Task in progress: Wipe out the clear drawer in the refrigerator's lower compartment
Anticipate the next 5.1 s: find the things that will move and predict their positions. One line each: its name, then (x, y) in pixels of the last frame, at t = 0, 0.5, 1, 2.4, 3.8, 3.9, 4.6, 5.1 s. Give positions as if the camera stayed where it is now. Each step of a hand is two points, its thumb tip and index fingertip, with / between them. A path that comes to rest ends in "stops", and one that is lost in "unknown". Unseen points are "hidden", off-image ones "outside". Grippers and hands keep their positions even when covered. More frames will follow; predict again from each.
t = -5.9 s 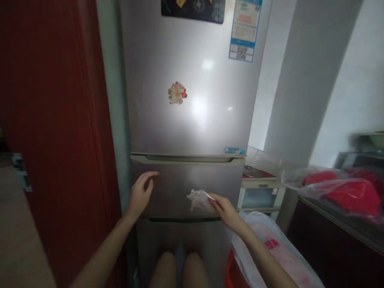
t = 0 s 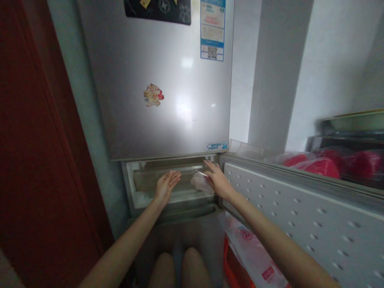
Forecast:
white cleaning wipe: (201, 182) (203, 197) (202, 213) (209, 245) (160, 176) (158, 188) (152, 206) (136, 213)
clear plastic fridge drawer: (171, 178) (173, 182) (172, 188) (174, 200) (170, 204) stops
left hand: (171, 172)/(175, 173) (173, 182)/(175, 184) (168, 197)/(172, 196) (170, 229)/(176, 227) (166, 235)/(174, 236) stops
right hand: (206, 177)/(202, 178) (212, 191)/(203, 188) (217, 208)/(204, 203) (226, 248)/(214, 237) (168, 178)/(166, 177) (165, 188)/(161, 188) (157, 216)/(149, 216) (142, 218)/(131, 223)

